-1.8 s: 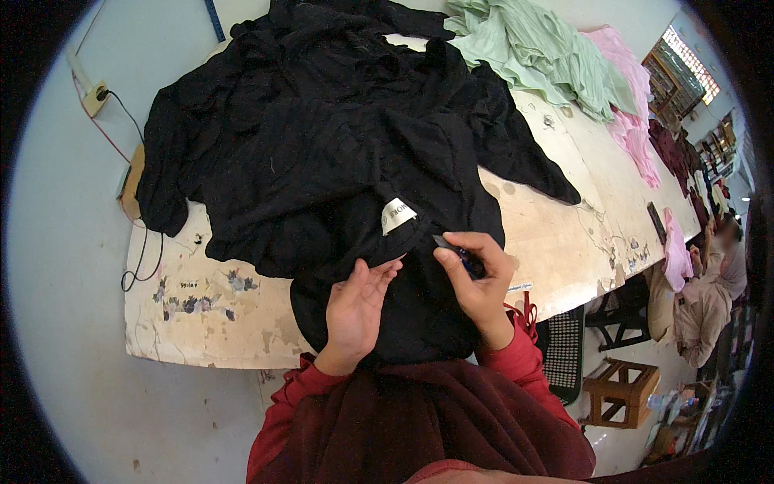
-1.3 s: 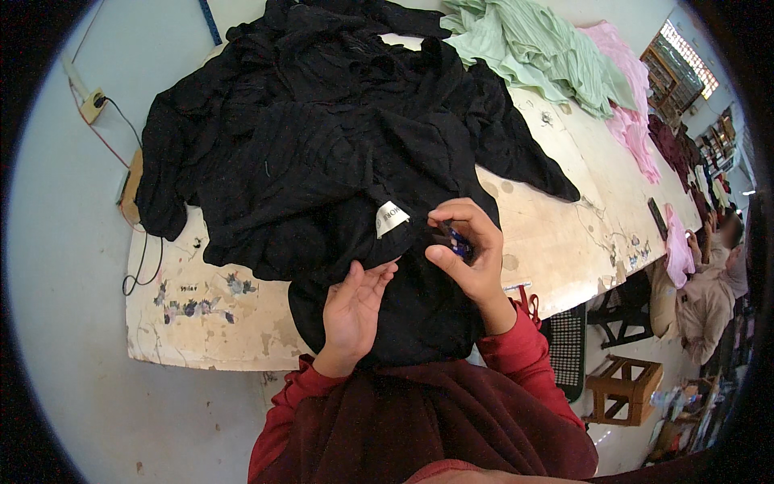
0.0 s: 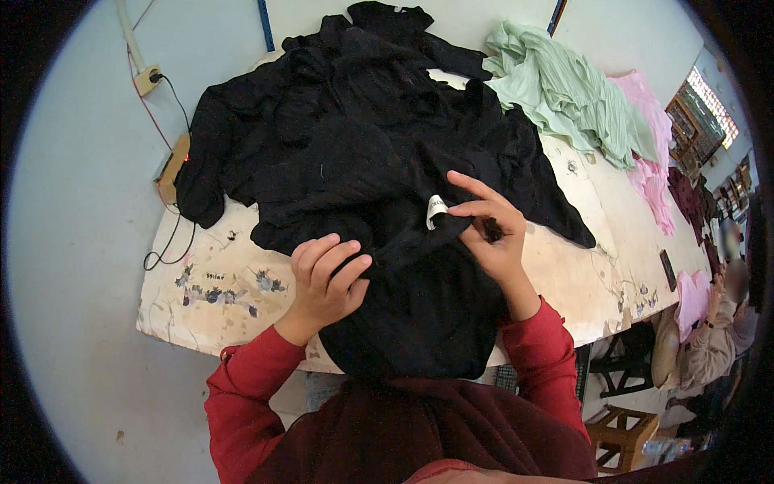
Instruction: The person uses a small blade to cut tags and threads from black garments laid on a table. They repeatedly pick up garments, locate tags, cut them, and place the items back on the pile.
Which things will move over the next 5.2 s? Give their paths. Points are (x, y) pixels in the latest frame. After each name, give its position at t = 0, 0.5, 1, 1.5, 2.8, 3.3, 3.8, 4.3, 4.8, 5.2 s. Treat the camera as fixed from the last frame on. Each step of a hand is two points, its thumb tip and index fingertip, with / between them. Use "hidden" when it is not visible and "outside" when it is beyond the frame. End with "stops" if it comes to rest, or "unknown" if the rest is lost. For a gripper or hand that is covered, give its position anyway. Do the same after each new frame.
small thread snips: (490, 229) (490, 197) (496, 178) (462, 220) (502, 225) (527, 209) (512, 211) (513, 203) (506, 199) (501, 207)
black garment with white tag: (399, 254) (404, 250) (406, 251) (403, 256) (417, 275) (429, 277) (427, 278) (421, 279) stops
left hand: (357, 268)/(369, 260) (315, 194)/(330, 211) (366, 239)/(387, 224) (344, 240)/(342, 217) (404, 170)/(423, 198) (378, 178)/(407, 207) (376, 195)/(403, 226) (358, 228)/(357, 183) (349, 207)/(352, 185) (367, 209)/(361, 175)
right hand: (460, 230)/(453, 214) (471, 184)/(466, 198) (453, 171)/(455, 144) (425, 221)/(425, 207) (460, 231)/(475, 224) (507, 218)/(501, 175) (490, 227)/(475, 199) (471, 193)/(461, 184) (469, 191)/(454, 194) (463, 197)/(448, 200)

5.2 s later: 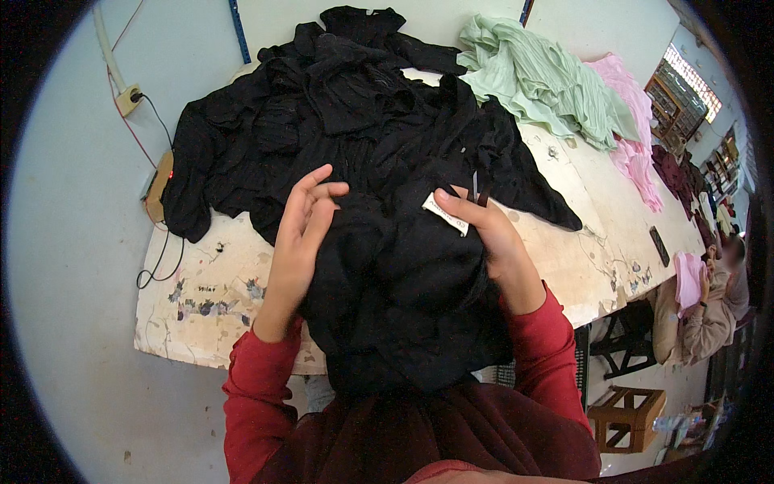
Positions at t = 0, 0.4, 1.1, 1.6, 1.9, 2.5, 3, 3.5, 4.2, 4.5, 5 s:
small thread snips: (478, 195) (471, 196) (510, 205) (461, 263) (455, 254) (487, 217) (480, 202) (456, 213) (421, 212) (417, 221) (424, 238)
black garment with white tag: (405, 276) (409, 281) (409, 283) (406, 287) (406, 288) (408, 278) (412, 273) (431, 283) (410, 270) (410, 273) (413, 278)
left hand: (345, 207)/(338, 176) (376, 247)/(387, 246) (383, 249)/(399, 247) (386, 255)/(402, 249) (389, 259)/(405, 252) (383, 267)/(385, 246) (350, 220)/(346, 208) (412, 192)/(410, 187) (385, 200)/(386, 195) (385, 203)/(384, 203) (391, 213)/(392, 214)
right hand: (439, 188)/(425, 193) (427, 206)/(425, 174) (466, 188)/(469, 180) (436, 274)/(448, 253) (433, 265)/(444, 248) (451, 232)/(445, 213) (448, 197)/(448, 180) (454, 206)/(435, 188) (419, 211)/(401, 198) (416, 217)/(398, 207) (427, 230)/(401, 220)

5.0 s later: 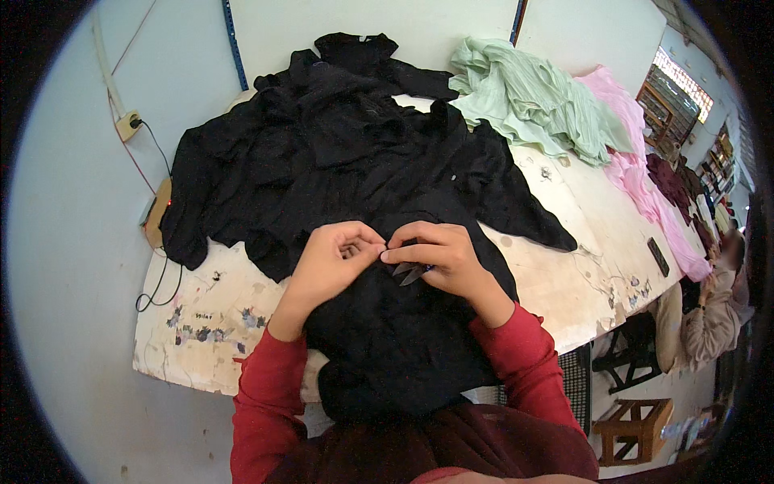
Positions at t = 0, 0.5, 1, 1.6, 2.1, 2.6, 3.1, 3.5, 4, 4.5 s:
small thread snips: (412, 270) (425, 276) (426, 271) (423, 279) (424, 280) (424, 274) (410, 311) (412, 312) (408, 317) (403, 323)
left hand: (379, 245)/(380, 246) (382, 254)/(384, 252) (380, 257)/(381, 256) (377, 256)/(377, 253) (377, 253)/(379, 252) (383, 259)/(383, 256) (383, 302)/(382, 293) (381, 306)/(378, 296) (375, 312)/(377, 304) (372, 309)/(376, 302)
right hand: (416, 261)/(388, 253) (421, 262)/(394, 259) (413, 262)/(396, 257) (415, 266)/(394, 262) (417, 264)/(393, 260) (416, 265)/(395, 257) (400, 304)/(389, 297) (398, 303)/(386, 289) (402, 314)/(386, 307) (400, 314)/(384, 307)

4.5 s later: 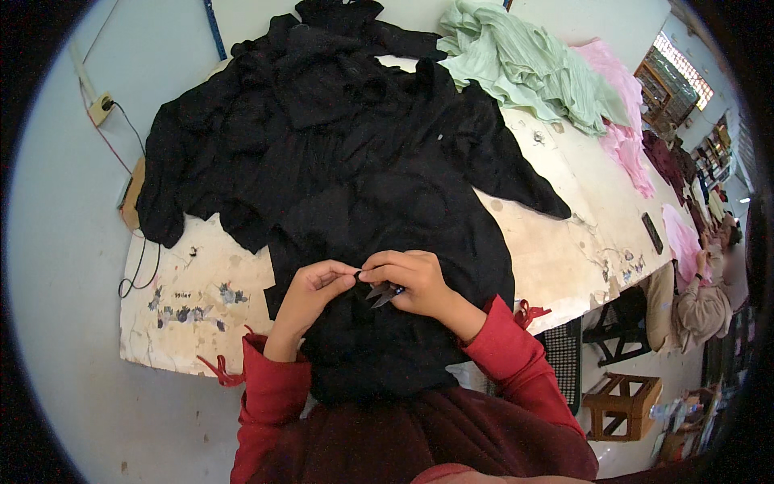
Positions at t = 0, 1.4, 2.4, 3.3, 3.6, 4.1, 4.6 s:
small thread snips: (386, 293) (388, 292) (391, 230) (678, 54) (503, 297) hidden hidden
black garment with white tag: (389, 284) (381, 293) (386, 296) (355, 69) (383, 205) (381, 212) (371, 214)
left hand: (353, 279)/(357, 270) (356, 287)/(354, 280) (351, 239)/(351, 214) unknown
right hand: (383, 283)/(365, 276) (382, 286)/(361, 274) (368, 226)/(372, 206) (644, 36)/(640, 23) (492, 301)/(492, 288) (470, 189)/(489, 166) (392, 168)/(387, 159)

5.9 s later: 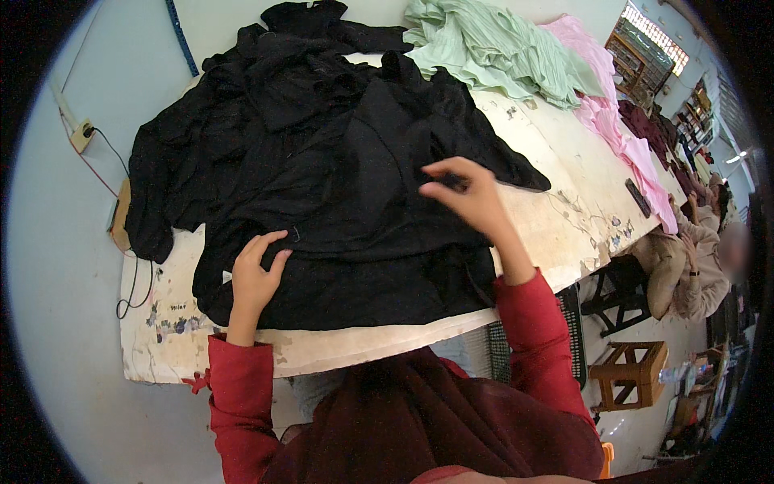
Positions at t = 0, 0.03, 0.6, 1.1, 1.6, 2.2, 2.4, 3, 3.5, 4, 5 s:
small thread snips: (455, 183) (440, 189) (478, 162) (504, 143) (499, 155) hidden hidden hidden hidden (312, 151) (531, 149)
black garment with white tag: (357, 224) (357, 224) (350, 222) (352, 226) (356, 225) (366, 217) (379, 254) (596, 325) hidden hidden hidden
black garment: hidden hidden hidden hidden hidden hidden hidden (289, 161) (291, 168) (286, 184) (339, 196)
left hand: (286, 252)/(282, 234) (286, 252)/(281, 235) (304, 271)/(301, 255) (301, 271)/(299, 256) (302, 271)/(299, 256) (369, 263)/(372, 253) (386, 293)/(384, 267) (309, 204)/(311, 200) (237, 158)/(231, 136) (365, 210)/(371, 200) (217, 213)/(216, 201)
right hand: (427, 196)/(432, 176) (412, 206)/(415, 180) (376, 166)/(375, 150) (475, 147)/(481, 131) (468, 155)/(471, 145) (399, 281)/(391, 221) (436, 287)/(431, 265) (630, 330)/(632, 327) (459, 183)/(454, 168) (308, 153)/(308, 128) (512, 133)/(515, 130)

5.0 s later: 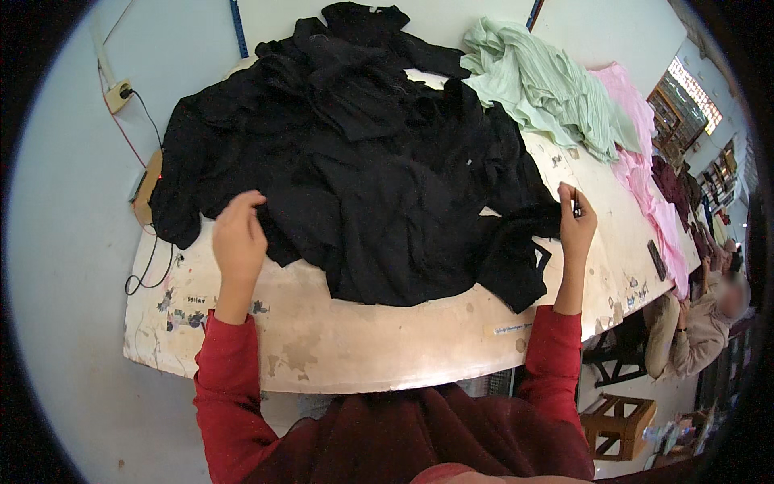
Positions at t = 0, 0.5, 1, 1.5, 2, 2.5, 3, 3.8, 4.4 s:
small thread snips: (576, 207) (491, 277) (514, 273) (501, 278) (506, 254) (511, 230) (515, 205) hidden hidden
black garment: (393, 224) (405, 231) (394, 257) (393, 268) (384, 282) (391, 282) (376, 267) (371, 244) (383, 257)
black long-sleeved garment: (248, 127) (248, 127) (248, 127) (248, 127) (248, 127) (248, 127) (248, 127) (251, 137) (181, 133)
left hand: (258, 213)/(258, 200) (358, 228)/(339, 199) (343, 358)/(331, 337) (324, 266)/(301, 221) (342, 415)/(323, 396) (349, 216)/(374, 186) (312, 353)/(319, 326) (240, 121)/(237, 108) (124, 106)/(121, 82)
right hand: (562, 189)/(564, 185) (480, 278)/(481, 260) (511, 277)/(499, 257) (483, 276)/(479, 257) (471, 305)/(477, 266) (487, 264)/(478, 239) (511, 202)/(497, 191) (420, 198)/(423, 170) (436, 204)/(444, 170)

